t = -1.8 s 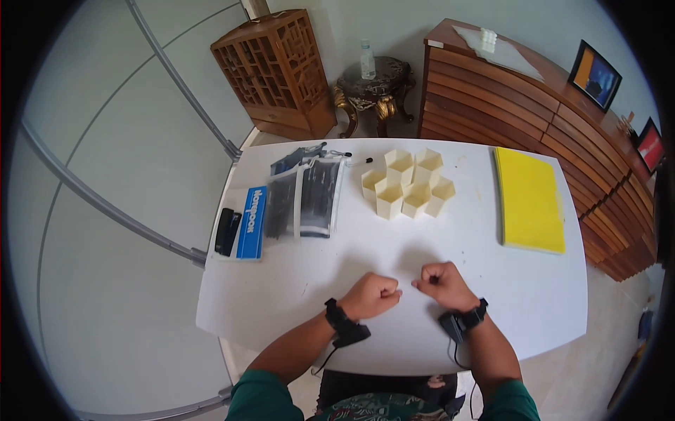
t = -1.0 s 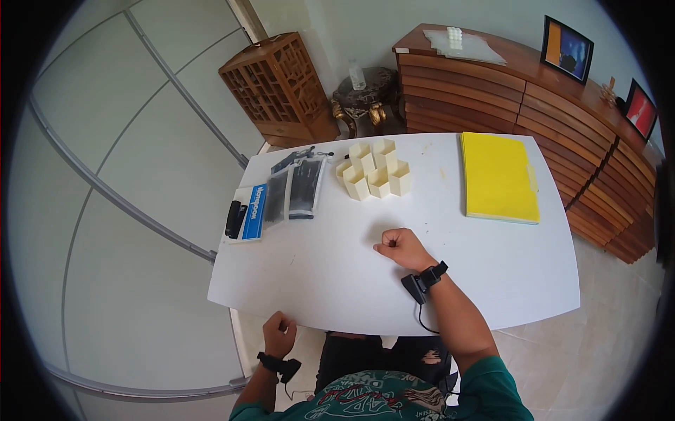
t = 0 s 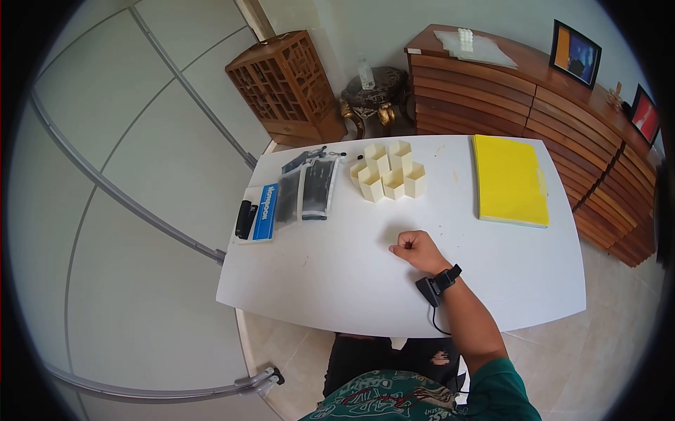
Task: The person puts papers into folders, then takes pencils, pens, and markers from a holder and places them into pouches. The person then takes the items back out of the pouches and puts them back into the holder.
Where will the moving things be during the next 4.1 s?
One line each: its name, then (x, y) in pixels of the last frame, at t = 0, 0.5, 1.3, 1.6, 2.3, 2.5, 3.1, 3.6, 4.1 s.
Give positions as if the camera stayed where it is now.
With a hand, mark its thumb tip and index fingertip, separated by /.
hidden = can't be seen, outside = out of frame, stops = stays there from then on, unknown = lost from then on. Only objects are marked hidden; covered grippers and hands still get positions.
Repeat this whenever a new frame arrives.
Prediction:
yellow file folder: (510, 179) (510, 179) (510, 179) (510, 179) (509, 179) (509, 177) (433, 265) (438, 268) (421, 272)
left hand: (313, 405)/(316, 402) (318, 404)/(322, 400) (328, 326)/(334, 321) (361, 274)/(365, 269) (387, 244)/(395, 240) (384, 242)/(394, 234) (398, 260)/(409, 235) (397, 260)/(407, 234) (391, 252)/(389, 223)
right hand: (391, 249)/(410, 254) (392, 249)/(408, 255) (403, 239)/(411, 242) (501, 220)/(499, 198) (513, 224)/(513, 224) (526, 216)/(523, 212) (467, 290)/(474, 269) (457, 282)/(455, 265) (520, 300)/(532, 279)

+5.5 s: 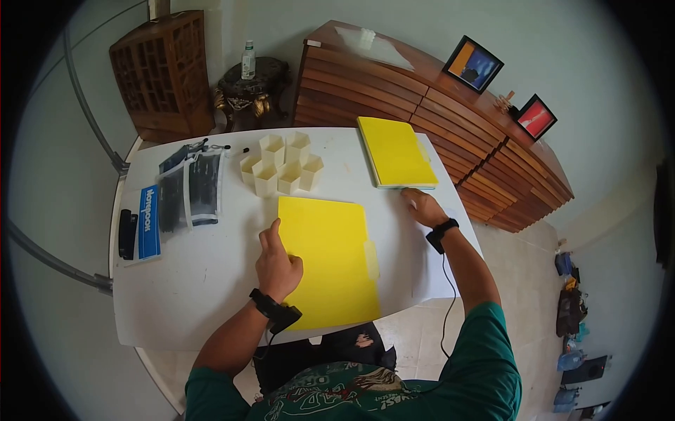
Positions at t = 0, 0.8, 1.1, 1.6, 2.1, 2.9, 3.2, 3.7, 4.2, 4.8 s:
yellow file folder: (398, 152) (398, 152) (379, 152) (353, 237) (328, 259) (337, 261) (322, 264) stops
white paper sheet: (439, 255) (426, 264) (426, 264) (426, 264) (426, 264) (426, 264) hidden hidden hidden hidden
white paper sheet: hidden hidden hidden hidden hidden (397, 224) (430, 247) (437, 243) (425, 241) (425, 241)
left hand: (294, 258)/(277, 221) (312, 272)/(307, 240) (307, 267)/(303, 239) (308, 257)/(312, 224) (311, 258)/(316, 231) (309, 253)/(311, 231) (299, 254)/(281, 214) (293, 256)/(278, 219) (304, 259)/(296, 229) (306, 263)/(304, 239)
right hand: (411, 207)/(405, 195) (397, 204)/(396, 178) (397, 186)/(395, 180) (391, 270)/(382, 259) (406, 258)/(406, 235) (388, 258)/(382, 250) (454, 244)/(456, 231) (460, 241)/(467, 229) (378, 250)/(374, 228) (391, 186)/(386, 169)

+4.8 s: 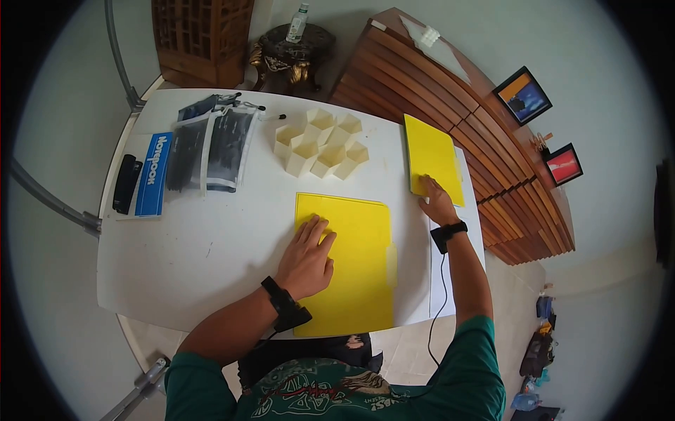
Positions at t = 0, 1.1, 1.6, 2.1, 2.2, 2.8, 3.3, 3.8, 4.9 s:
yellow file folder: (433, 160) (379, 262) (373, 256) (357, 261) (353, 265) (347, 266) stops
manila file folder: hidden (449, 174) (449, 174) (449, 174) (449, 174) (449, 174) (437, 161) (463, 214) (386, 275)
white paper sheet: hidden hidden hidden (467, 308) (465, 290) stops
left hand: (327, 260)/(331, 234) (338, 255)/(345, 226) (335, 252)/(344, 224) (322, 246)/(318, 207) (324, 251)/(317, 204) (329, 256)/(334, 220) (338, 265)/(341, 237) (342, 258)/(340, 224) (328, 253)/(335, 226)
right hand: (425, 197)/(425, 178) (429, 300)/(435, 281) (427, 267)/(419, 258) (460, 265)/(460, 256) (470, 266)/(470, 259) (471, 252)/(475, 240) (418, 195)/(417, 180) (453, 228)/(450, 221) (417, 275)/(408, 260)

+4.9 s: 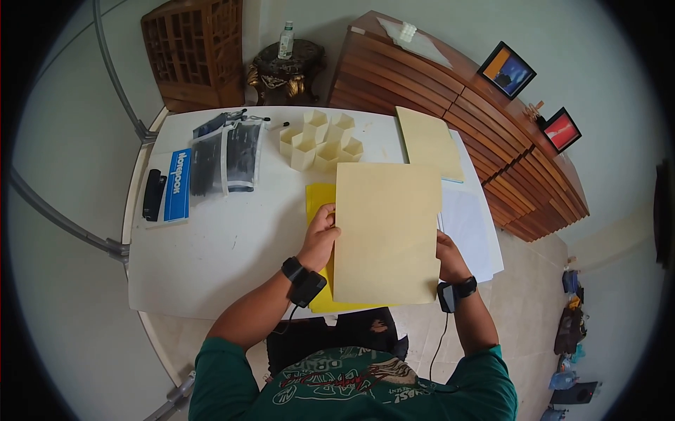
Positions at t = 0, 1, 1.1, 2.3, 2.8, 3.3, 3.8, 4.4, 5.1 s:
cream honeycomb pen holder: (321, 142) (321, 142) (321, 142) (321, 142) (321, 142) (321, 142) (334, 131) stops
manila file folder: (387, 233) (418, 259) (425, 267) (422, 258) (409, 251) (419, 221) stops
white paper sheet: hidden (451, 217) (445, 219) (474, 235) stops
left hand: (340, 232)/(343, 207) (354, 239)/(352, 212) (367, 250)/(368, 222) (337, 238)/(327, 214) (333, 233)/(323, 211) (303, 184)/(283, 152) (316, 158)/(301, 132) (325, 149)/(309, 117) (341, 184)/(330, 153)
right hand: (424, 242)/(414, 230) (464, 236)/(462, 231) (460, 239)/(458, 233) (411, 317)/(402, 297) (383, 319)/(369, 300) (387, 285)/(386, 245) (362, 154)/(368, 133) (370, 152)/(376, 126) (415, 166)/(422, 143)

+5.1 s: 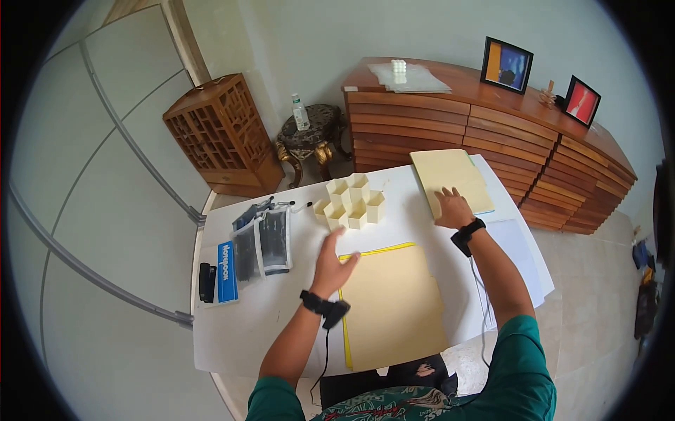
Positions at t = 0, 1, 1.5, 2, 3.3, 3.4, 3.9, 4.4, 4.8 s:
manila file folder: (451, 182) (431, 291) (427, 294) (394, 301) (390, 312) stops
manila file folder: hidden (455, 191) (455, 191) (455, 191) (480, 188) (483, 188) (469, 204) (403, 311) (389, 309)
white paper sheet: hidden hidden hidden (484, 281) (516, 268) stops
left hand: (357, 255)/(342, 229) (401, 304)/(409, 285) (394, 312)/(400, 290) (361, 316)/(364, 300) (385, 303)/(383, 293) (379, 304)/(379, 293) (365, 285)/(377, 268) (368, 298)/(372, 273) (366, 294)/(368, 271)
right hand: (437, 212)/(437, 186) (459, 339)/(460, 322) (467, 303)/(459, 289) (511, 291)/(507, 285) (456, 216)/(457, 218) (459, 216)/(460, 219) (470, 232)/(466, 225) (446, 302)/(443, 285) (438, 309)/(438, 287)

